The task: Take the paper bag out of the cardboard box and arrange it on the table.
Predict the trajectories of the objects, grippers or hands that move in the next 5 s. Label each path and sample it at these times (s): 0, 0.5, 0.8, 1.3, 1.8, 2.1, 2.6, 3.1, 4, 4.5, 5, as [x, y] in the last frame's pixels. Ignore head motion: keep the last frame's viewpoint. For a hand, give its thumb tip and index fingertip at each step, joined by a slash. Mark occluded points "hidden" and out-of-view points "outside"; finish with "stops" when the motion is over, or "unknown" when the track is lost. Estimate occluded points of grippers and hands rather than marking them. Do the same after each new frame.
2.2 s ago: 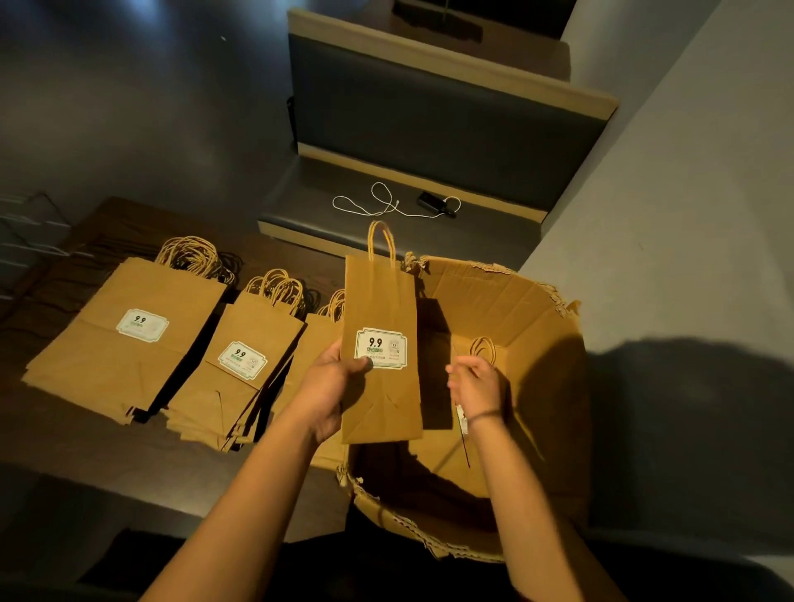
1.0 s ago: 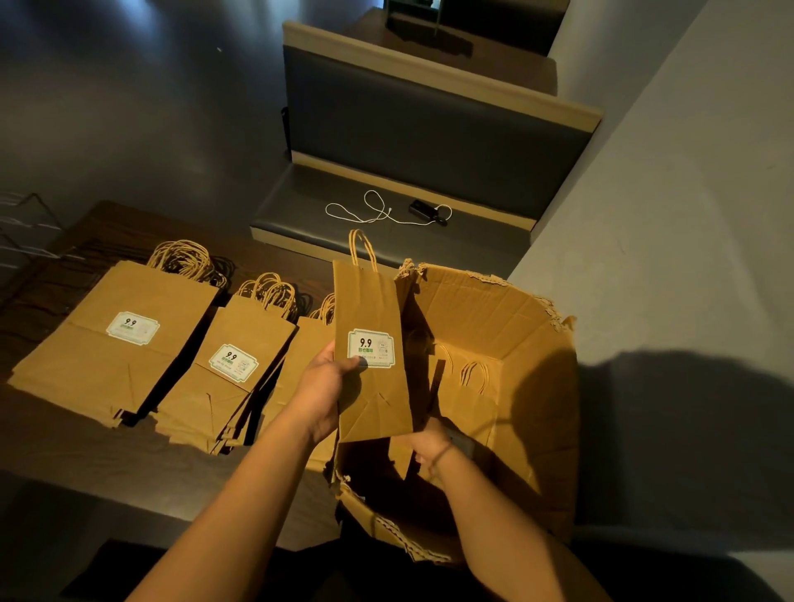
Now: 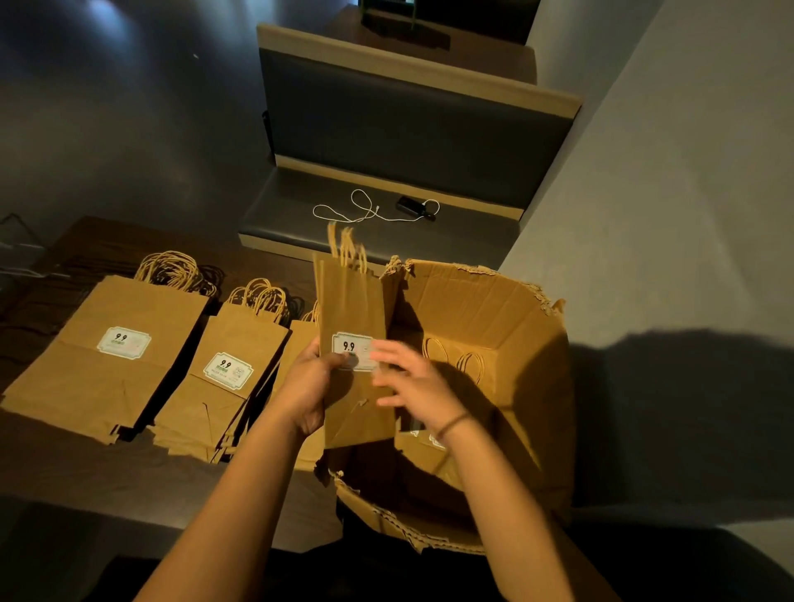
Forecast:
small brown paper bag: [319, 310] [316, 285] [315, 283] [312, 287] hidden hidden hidden hidden hidden hidden hidden
small brown paper bag: [356, 354] [367, 353] [366, 352] [365, 353] [272, 302] hidden hidden hidden hidden hidden hidden
small brown paper bag: [444, 441] [455, 431] [455, 426] [505, 339] [326, 338] [258, 362] [317, 385] stops
bunch of small brown paper bags: hidden hidden hidden [430, 416] [430, 416] [430, 416] [436, 416] [419, 415] [407, 312] [231, 330] [222, 371]
left hand: [352, 358]/[356, 337] [360, 359]/[358, 339] [360, 358]/[358, 338] [355, 358]/[356, 340] [308, 354]/[303, 329] [236, 367]/[235, 343] [313, 403]/[281, 376] [359, 354]/[367, 344] [375, 342]/[380, 323] [204, 343]/[177, 321] [181, 420]/[180, 386]
right hand: [371, 367]/[369, 345] [433, 458]/[489, 428] [457, 443]/[483, 429] [520, 351]/[527, 347] [346, 333]/[357, 308] [371, 319]/[373, 307] [428, 429]/[449, 423] [410, 450]/[457, 428] [442, 344]/[434, 317] [249, 342]/[257, 322] [213, 394]/[266, 375]

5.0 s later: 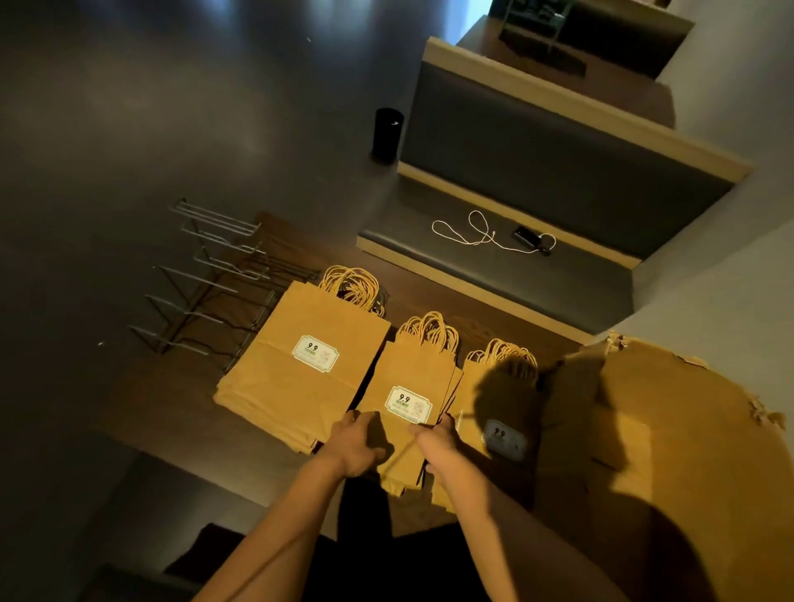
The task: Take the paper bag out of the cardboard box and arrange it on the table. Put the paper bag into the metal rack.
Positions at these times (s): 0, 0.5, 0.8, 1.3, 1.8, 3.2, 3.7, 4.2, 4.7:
bunch of large brown paper bags: [309, 360] [309, 360] [309, 360] [309, 360] [307, 371] [216, 236] [203, 251] [200, 272] [198, 277]
left hand: [385, 453]/[371, 413] [392, 455]/[373, 412] [314, 384]/[319, 377] [281, 361]/[274, 341] [285, 371]/[273, 356] [202, 302]/[157, 272] [204, 310]/[191, 303] [188, 283]/[177, 261] [192, 289]/[176, 252]
right hand: [407, 429]/[443, 415] [411, 427]/[442, 424] [409, 395]/[426, 386] [320, 377]/[349, 350] [323, 378]/[356, 372] [252, 250]/[279, 240] [254, 252]/[264, 250] [264, 270]/[291, 258] [260, 287]/[300, 258]

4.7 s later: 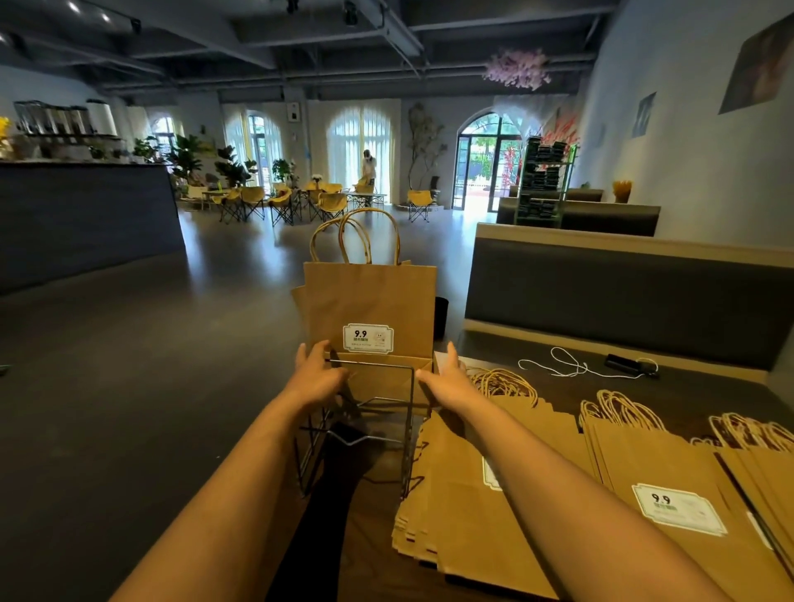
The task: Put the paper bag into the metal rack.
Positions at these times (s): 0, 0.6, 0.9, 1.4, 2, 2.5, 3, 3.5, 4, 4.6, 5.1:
bunch of large brown paper bags: [493, 482] [493, 482] [529, 497] [581, 428] [450, 218] [396, 284] [371, 338] stops
bunch of large brown paper bags: hidden hidden hidden hidden [496, 472] [496, 472] [496, 472] [496, 472] [507, 473] [534, 453] [537, 457]
left hand: [346, 372]/[325, 342] [494, 445]/[481, 423] [504, 504]/[471, 466] [513, 444]/[475, 399] [336, 263]/[337, 248] [313, 323]/[316, 311] [331, 345]/[314, 319] [349, 332]/[312, 302] [486, 475]/[470, 452] [501, 487]/[481, 471] [483, 473]/[468, 452]
right hand: [415, 368]/[449, 339] [534, 468]/[564, 422] [545, 478]/[589, 430] [614, 383]/[613, 382] [492, 245]/[495, 278] [437, 304]/[449, 321] [418, 340]/[426, 328] [472, 367]/[490, 344] [511, 477]/[560, 433] [557, 432]/[588, 430] [572, 435]/[578, 422]

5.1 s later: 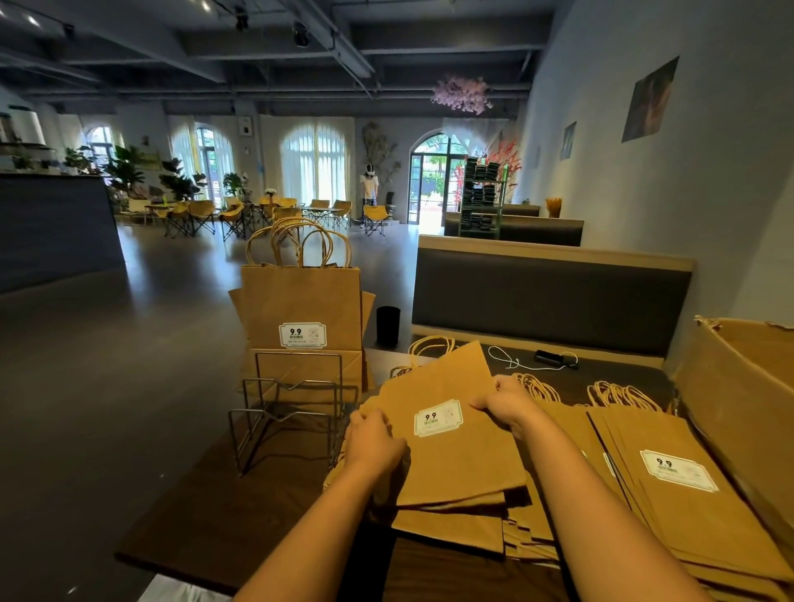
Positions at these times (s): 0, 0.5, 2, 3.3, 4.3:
bunch of large brown paper bags: [447, 425] [444, 265] [298, 333] stops
left hand: [401, 440]/[389, 425] [376, 320]/[370, 309] [255, 383]/[247, 382] [401, 422]/[399, 405] [416, 479]/[395, 444]
right hand: [471, 402]/[477, 392] [482, 268]/[499, 248] [335, 334]/[347, 326] [425, 445]/[457, 403] [454, 439]/[479, 390]

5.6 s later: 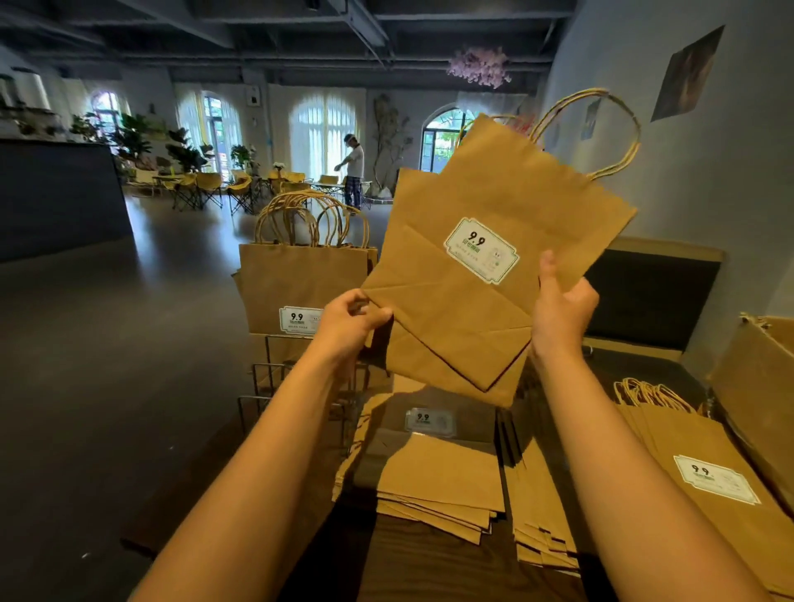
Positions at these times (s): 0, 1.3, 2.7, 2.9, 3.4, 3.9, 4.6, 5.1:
bunch of large brown paper bags: [486, 251] [319, 317] [308, 320] [308, 320] [308, 320] [308, 320] [308, 320] hidden
bunch of large brown paper bags: [434, 441] [434, 441] [434, 441] [434, 441] [433, 424] [447, 383] [417, 219] [334, 243]
left hand: [389, 312]/[386, 303] [249, 337]/[247, 329] [349, 334]/[359, 331] [389, 376]/[400, 371] [417, 455]/[407, 427] [431, 429]/[402, 388] [321, 277]/[325, 274] [275, 300]/[281, 302]
right hand: [548, 254]/[545, 258] [365, 318]/[379, 314] [439, 400]/[448, 387] [445, 421]/[460, 399] [466, 409]/[482, 375] [482, 359]/[480, 357] [436, 263]/[466, 242] [367, 266]/[389, 248]

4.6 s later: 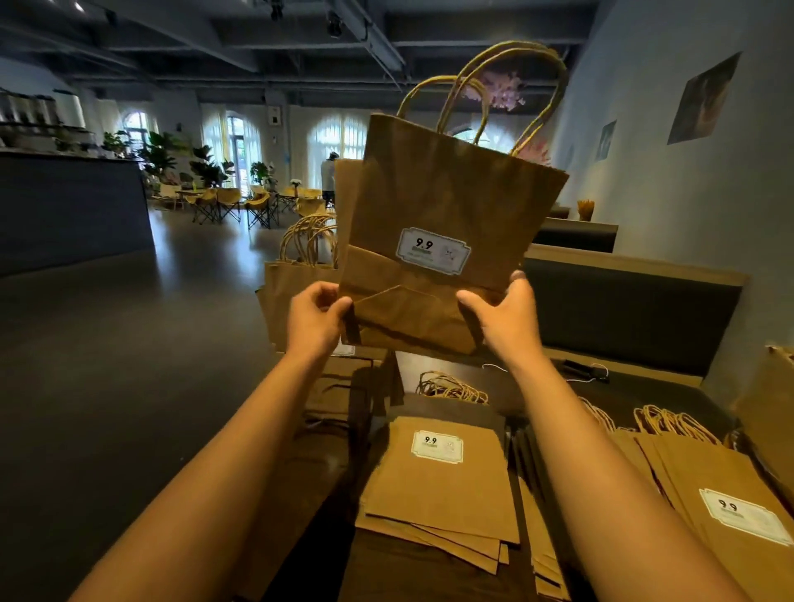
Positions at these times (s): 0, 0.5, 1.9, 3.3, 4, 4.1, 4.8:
bunch of large brown paper bags: [439, 242] [357, 263] [334, 339] stops
bunch of large brown paper bags: [440, 469] [440, 469] [440, 469] [447, 443] [453, 421] [464, 402] [444, 237]
left hand: [345, 296]/[349, 293] [298, 317]/[303, 318] [273, 350]/[273, 345] [434, 477]/[423, 462] [439, 457]/[415, 425] [450, 442]/[410, 412] [341, 275]/[331, 263]
right hand: [458, 286]/[488, 265] [389, 286]/[410, 269] [395, 347]/[410, 326] [477, 446]/[511, 406] [478, 411]/[487, 398] [492, 392]/[496, 389] [459, 306]/[473, 295]

